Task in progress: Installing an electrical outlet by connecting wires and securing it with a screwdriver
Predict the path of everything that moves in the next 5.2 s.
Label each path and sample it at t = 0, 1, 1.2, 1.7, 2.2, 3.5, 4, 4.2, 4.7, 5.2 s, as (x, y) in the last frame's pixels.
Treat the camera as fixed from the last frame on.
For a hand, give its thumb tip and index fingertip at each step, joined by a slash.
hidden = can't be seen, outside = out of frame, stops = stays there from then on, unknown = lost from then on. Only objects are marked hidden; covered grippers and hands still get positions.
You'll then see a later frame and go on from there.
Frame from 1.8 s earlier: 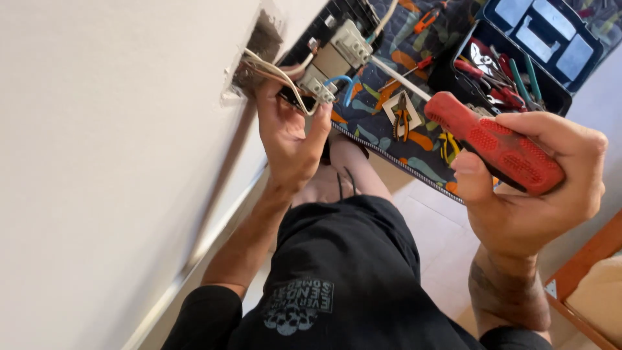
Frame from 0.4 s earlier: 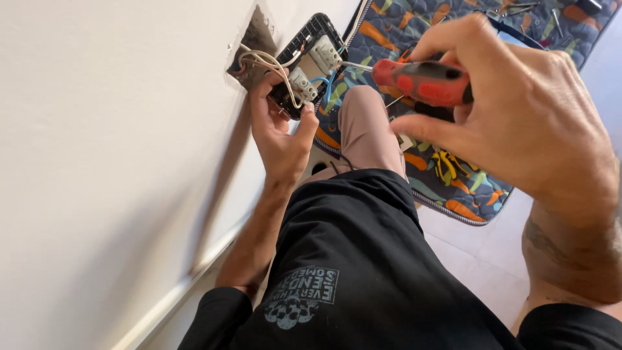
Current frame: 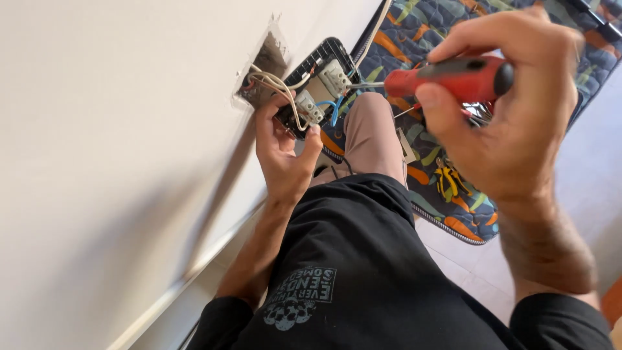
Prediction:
red and black screwdriver: (437, 81) (529, 60) (424, 48) (427, 25) (452, 22) (394, 91) (417, 123) (436, 133) (471, 137) (471, 137)
black electrical outlet plate: (319, 87) (326, 82) (333, 79) (327, 81) (323, 87) (348, 75) stops
white cable: (377, 26) (377, 26) (377, 26) (392, 28) (421, 26) hidden hidden hidden hidden hidden
short blue wire: (334, 110) (334, 110) (334, 110) (334, 110) (334, 110) (342, 102) (325, 119) (316, 115) (287, 120) (343, 114)
yellow-handled cutting pliers: (443, 182) (443, 182) (443, 182) (443, 182) (443, 182) (443, 182) (443, 182) (443, 182) (478, 161) (476, 177)
left hand: (316, 130)/(290, 95) (323, 125)/(292, 87) (324, 123)/(292, 83) (321, 124)/(288, 89) (314, 128)/(287, 94) (305, 137)/(281, 114) (349, 122)/(356, 116) (353, 112)/(351, 112) (330, 121)/(316, 122) (379, 112)/(373, 103)
right hand: (415, 113)/(458, 57) (532, 50)/outside (388, 54)/(382, 22) (382, 31)/(386, 29) (421, 15)/(417, 11) (349, 103)/(362, 86) (371, 122)/(383, 108) (411, 120)/(417, 114) (462, 173)/(477, 166) (460, 184)/(476, 190)

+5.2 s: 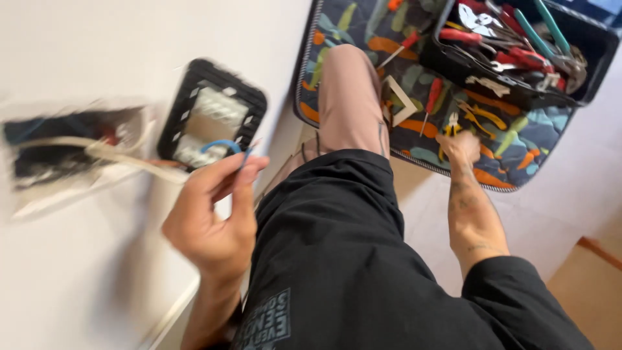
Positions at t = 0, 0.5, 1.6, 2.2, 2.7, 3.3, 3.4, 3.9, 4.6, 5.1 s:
short blue wire: (233, 147) (205, 164) (173, 189) (176, 190) (169, 199) (163, 195) (161, 198) (167, 199) (166, 206) (157, 229)
yellow-handled cutting pliers: (451, 130) (370, 120) (342, 116) (352, 119) (377, 82) (344, 116) (336, 118) (339, 116) (351, 123) (363, 111)
left hand: (243, 161)/(230, 154) (245, 167)/(238, 160) (237, 185)/(221, 180) (243, 184)/(224, 182) (225, 185)/(210, 181) (223, 184)/(207, 179) (222, 184)/(205, 184) (225, 190)/(204, 178) (235, 193)/(206, 196) (225, 210)/(200, 210)
right hand: (440, 137)/(459, 138) (353, 137)/(360, 109) (284, 152)/(279, 133) (286, 152)/(292, 147) (311, 134)/(308, 131) (284, 172)/(281, 149) (274, 177)/(271, 154) (265, 175)/(263, 145) (279, 166)/(282, 148) (280, 145)/(286, 131)

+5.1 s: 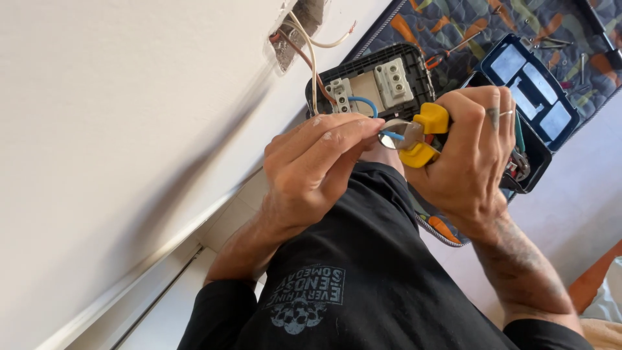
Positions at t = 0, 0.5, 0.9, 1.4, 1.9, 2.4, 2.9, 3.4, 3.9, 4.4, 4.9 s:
short blue wire: (373, 108) (366, 115) (401, 142) (394, 132) (398, 135) (401, 121) (374, 98) (373, 91) (377, 84) (369, 92) (378, 93)
yellow-handled cutting pliers: (423, 136) (449, 115) (446, 94) (429, 93) (429, 82) (432, 81) (395, 131) (384, 135) (382, 141) (399, 138) (400, 129)
left hand: (371, 136)/(375, 120) (379, 149)/(383, 129) (383, 145)/(389, 127) (378, 131)/(368, 121) (379, 146)/(374, 129) (384, 135)/(382, 120) (372, 113)/(376, 108) (370, 105)/(381, 96) (378, 109)/(389, 100) (372, 143)/(377, 134) (355, 156)/(363, 130)
right hand: (410, 114)/(446, 101) (436, 93)/(468, 64) (426, 58)/(446, 53) (384, 82)/(428, 55) (396, 63)/(422, 47) (401, 70)/(425, 55) (381, 151)/(419, 115) (370, 147)/(406, 129) (362, 159)/(389, 140) (383, 159)/(398, 139) (384, 149)/(394, 134)

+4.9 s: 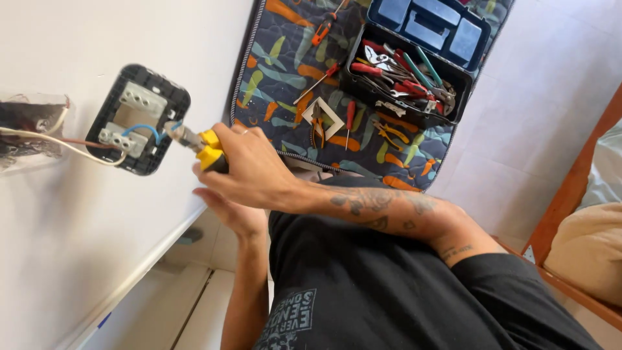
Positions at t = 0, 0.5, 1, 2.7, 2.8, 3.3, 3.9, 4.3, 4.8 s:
short blue wire: (155, 134) (156, 128) (150, 113) (238, 49) (250, 68) (219, 97) (201, 91) (188, 88) (189, 96)
yellow-handled cutting pliers: (208, 150) (204, 151) (199, 134) (270, 93) (282, 110) (259, 135) (246, 121) (223, 120) (224, 126)
red and navy pliers: hidden hidden hidden (556, 91) (544, 102) (307, 104) (273, 89) (271, 88) (255, 116)
left hand: (208, 185)/(214, 154) (180, 186)/(221, 134) (195, 164)/(226, 133) (269, 113)/(286, 97) (282, 132)/(299, 116) (256, 157)/(271, 116) (260, 142)/(264, 122) (232, 136)/(232, 120) (246, 140)/(230, 127)
right hand: (197, 176)/(209, 155) (261, 68)/(264, 47) outside (587, 110)/(586, 104) (541, 108)/(534, 107) (294, 117)/(293, 121) (272, 94)/(269, 98) (266, 102)/(274, 83) (253, 131)/(247, 103)

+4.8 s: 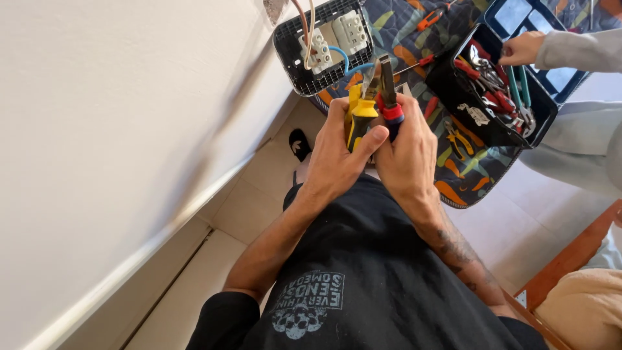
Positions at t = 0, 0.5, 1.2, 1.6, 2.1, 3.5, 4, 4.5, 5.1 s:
short blue wire: (346, 62) (350, 59) (356, 47) (371, 49) (396, 38) (358, 55) (364, 55) (370, 52) (371, 53)
yellow-handled cutting pliers: (363, 106) (363, 106) (344, 106) (352, 114) (351, 116) (362, 119) (361, 117) (360, 115) (363, 112)
red and navy pliers: (391, 108) (394, 110) (455, 95) (461, 106) (448, 107) (432, 72) stops
left hand: (384, 129)/(362, 108) (378, 135)/(368, 112) (364, 135)/(357, 108) (370, 143)/(371, 122) (362, 148)/(378, 130) (364, 153)/(358, 100) (363, 151)/(355, 98) (364, 146)/(353, 96) (365, 141)/(354, 106)
right hand: (379, 121)/(390, 93) (376, 119)/(389, 104) (437, 89)/(423, 101) (445, 106)/(441, 104) (430, 115)/(425, 116) (389, 81)/(390, 78) stops

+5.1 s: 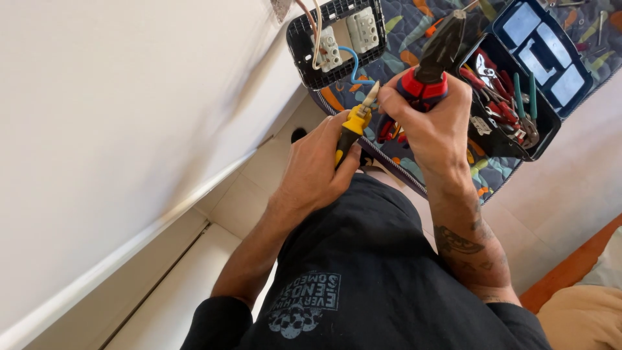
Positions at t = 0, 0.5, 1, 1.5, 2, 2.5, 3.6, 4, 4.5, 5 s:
short blue wire: (355, 66) (354, 70) (339, 59) (339, 59) (339, 59) (339, 59) (368, 62) (362, 44) (350, 38) (362, 34)
yellow-handled cutting pliers: (357, 119) (359, 126) (355, 129) (347, 139) (354, 137) (401, 154) (437, 134) (430, 86) (418, 73) (416, 61)
red and navy pliers: (424, 87) (423, 92) (397, 113) (405, 117) (377, 126) (373, 144) (353, 115) (349, 107) stops
left hand: (356, 148)/(349, 112) (367, 147)/(364, 141) (361, 151)/(368, 148) (350, 164)/(345, 146) (359, 151)/(355, 120) (386, 178)/(349, 122) (359, 125)/(369, 132) (354, 116)/(361, 135) (358, 116)/(366, 132) (355, 113)/(362, 139)
right hand: (382, 93)/(386, 90) (386, 95)/(394, 91) (381, 122)/(398, 109) (390, 127)/(389, 119) (385, 134)/(379, 105) (399, 162)/(370, 124) (430, 147)/(412, 141) (416, 105)/(439, 71) (409, 95)/(430, 57) (407, 84)/(430, 45)

